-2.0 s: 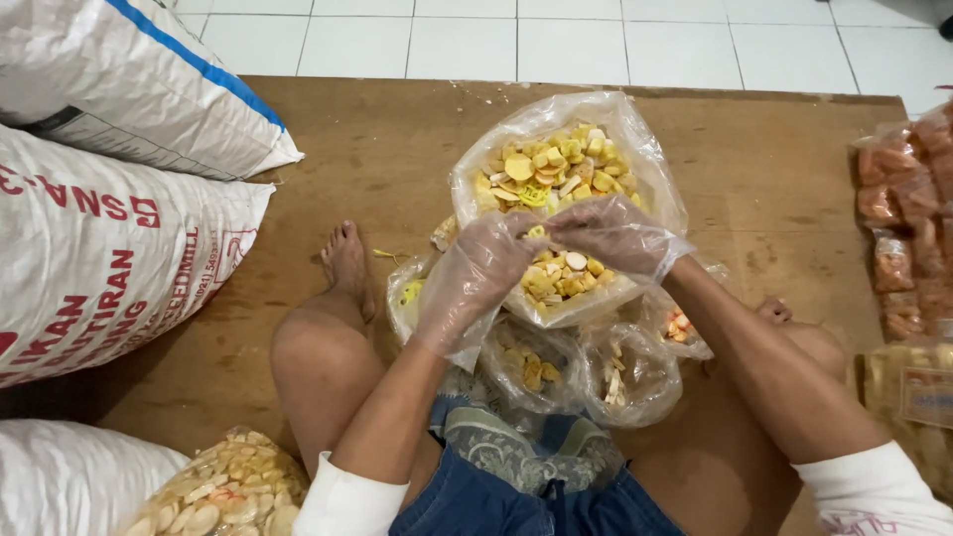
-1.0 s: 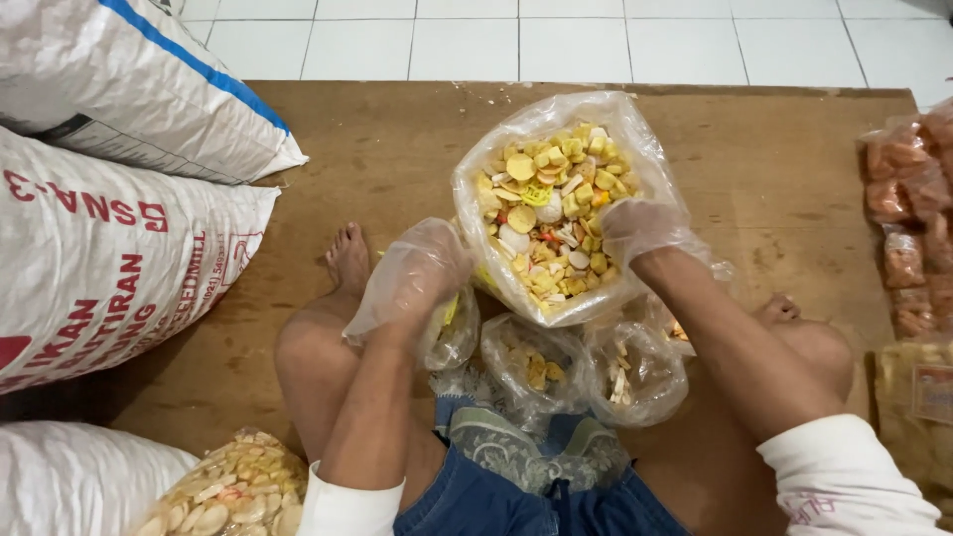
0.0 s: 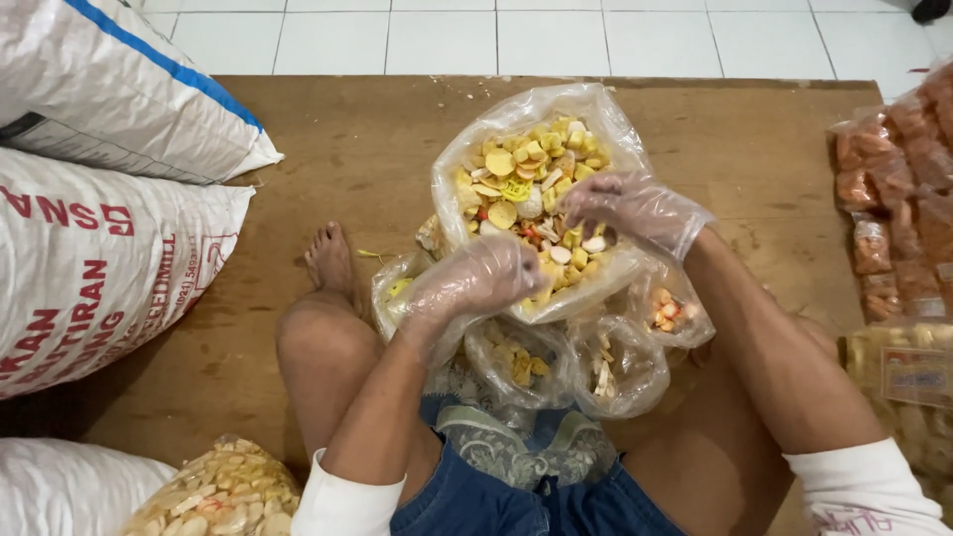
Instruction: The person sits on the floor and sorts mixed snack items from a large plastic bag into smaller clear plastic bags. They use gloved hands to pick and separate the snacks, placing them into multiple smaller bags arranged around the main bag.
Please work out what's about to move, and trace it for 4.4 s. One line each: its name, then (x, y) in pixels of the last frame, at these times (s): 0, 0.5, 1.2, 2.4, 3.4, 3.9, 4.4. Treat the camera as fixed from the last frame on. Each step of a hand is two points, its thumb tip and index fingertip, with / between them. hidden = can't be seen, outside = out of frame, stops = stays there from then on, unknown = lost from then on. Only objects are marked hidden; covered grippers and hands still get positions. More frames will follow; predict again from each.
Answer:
left hand: (548, 290)/(531, 305) (545, 301)/(532, 302) (529, 267)/(517, 261) (539, 298)/(535, 291) (527, 241)/(523, 250) (487, 244)/(484, 256) (508, 241)/(498, 246)
right hand: (565, 207)/(565, 218) (568, 224)/(570, 226) (561, 249)/(562, 251) (579, 251)/(579, 254) (545, 217)/(539, 214) (574, 238)/(574, 244) (555, 239)/(548, 232)

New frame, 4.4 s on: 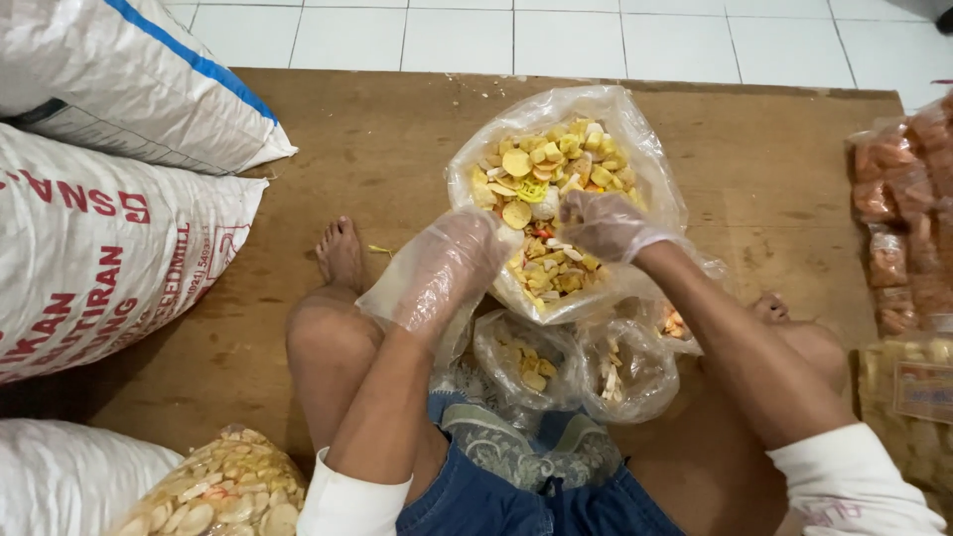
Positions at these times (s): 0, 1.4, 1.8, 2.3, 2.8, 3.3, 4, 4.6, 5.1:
left hand: (526, 235)/(515, 240) (534, 265)/(514, 240) (563, 276)/(552, 241) (437, 312)/(439, 251) (517, 268)/(493, 263) (476, 277)/(457, 271) (508, 272)/(487, 258) (514, 275)/(490, 259) (530, 267)/(502, 260)
right hand: (571, 235)/(564, 228) (596, 255)/(598, 253) (562, 256)/(548, 243) (567, 285)/(535, 271) (535, 271)/(521, 260) (545, 249)/(534, 244) (557, 284)/(546, 284) (551, 289)/(555, 279) (527, 247)/(538, 265)

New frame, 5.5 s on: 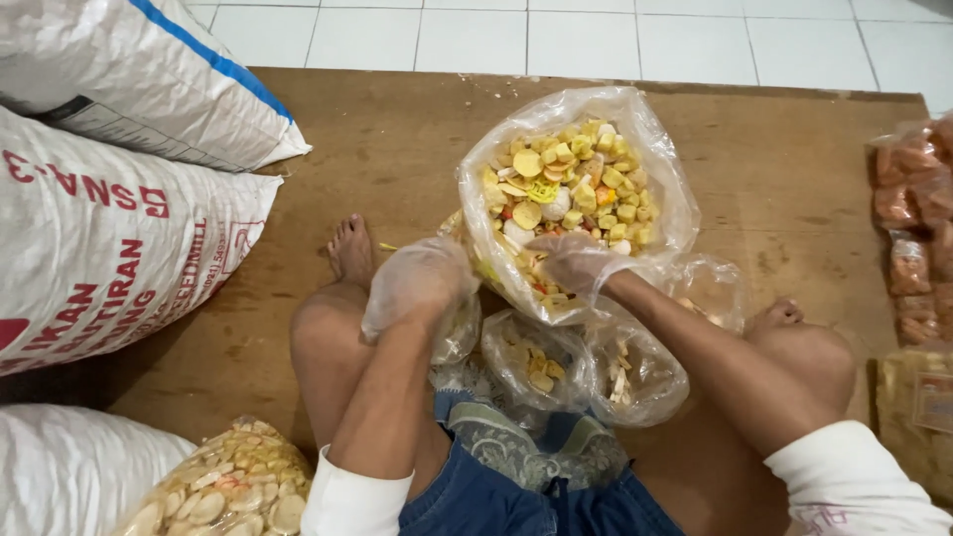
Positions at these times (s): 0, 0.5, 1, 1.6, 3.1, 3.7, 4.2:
left hand: (466, 274)/(452, 273) (501, 265)/(479, 258) (519, 261)/(498, 258) (475, 279)/(462, 278) (473, 284)/(463, 288) (534, 280)/(508, 280) (476, 284)/(466, 288)
right hand: (537, 273)/(520, 254) (536, 287)/(530, 274) (538, 263)/(533, 266) (547, 277)/(537, 274) (584, 280)/(589, 279) (529, 261)/(530, 270) (549, 303)/(546, 292)

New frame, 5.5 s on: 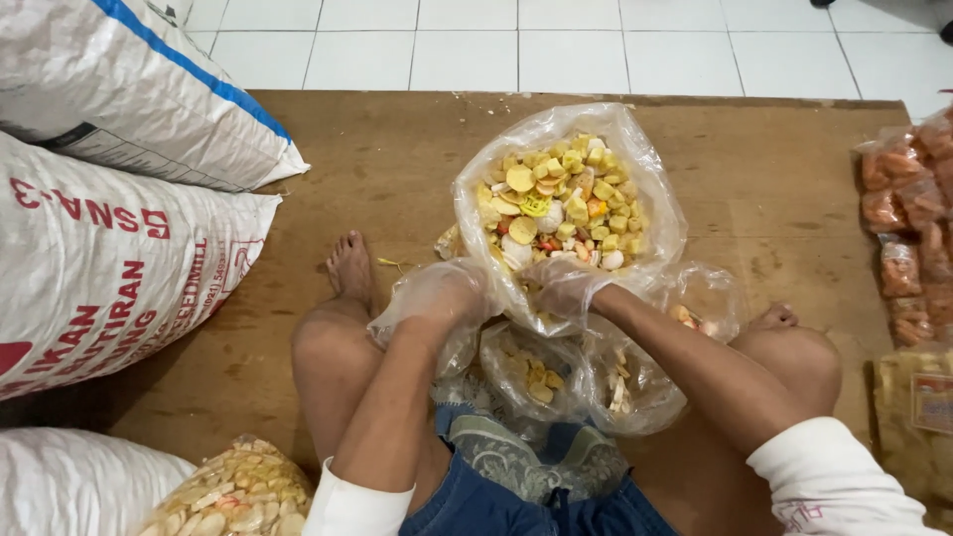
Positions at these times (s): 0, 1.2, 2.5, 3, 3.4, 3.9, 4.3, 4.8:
left hand: (486, 303)/(470, 302) (479, 293)/(459, 292) (496, 280)/(476, 280) (493, 294)/(473, 289) (497, 286)/(478, 281) (507, 281)/(487, 278) (512, 288)/(494, 293) (499, 257)/(493, 262)
right hand: (527, 310)/(512, 294) (529, 278)/(520, 271) (525, 266)/(522, 271) (547, 296)/(550, 295) (554, 279)/(538, 284) (562, 287)/(547, 289) (546, 297)/(558, 292) (567, 283)/(576, 279)

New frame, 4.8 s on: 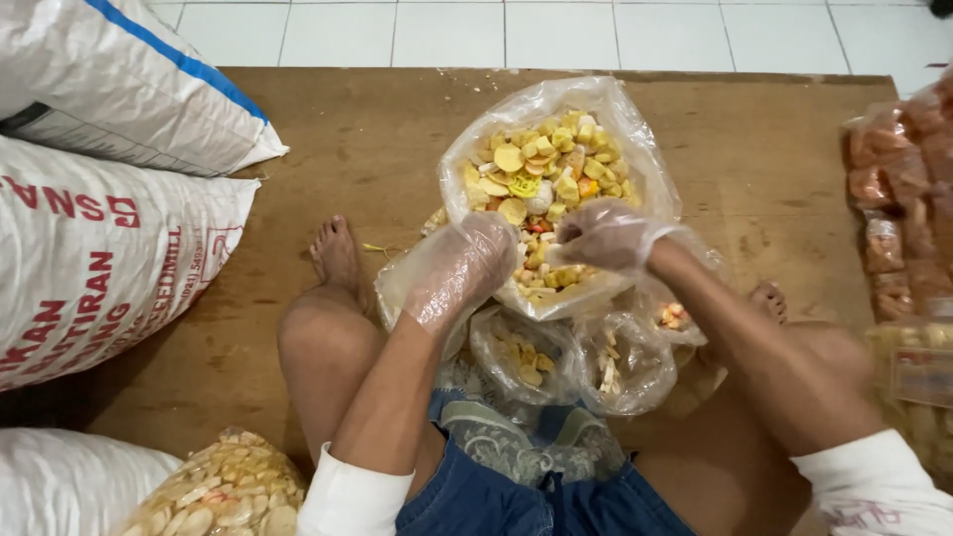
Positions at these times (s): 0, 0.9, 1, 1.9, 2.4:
white stick-shaped snack piece: hidden hidden hidden (603, 245) (647, 256)
left hand: (486, 242)/(479, 247) (506, 273)/(502, 278) (514, 270)/(510, 275) (553, 242)/(555, 250) (613, 268)/(597, 258)
right hand: (557, 268)/(566, 264) (644, 322)/(640, 316) (637, 323)/(636, 316) (639, 276)/(619, 247) (654, 281)/(650, 274)

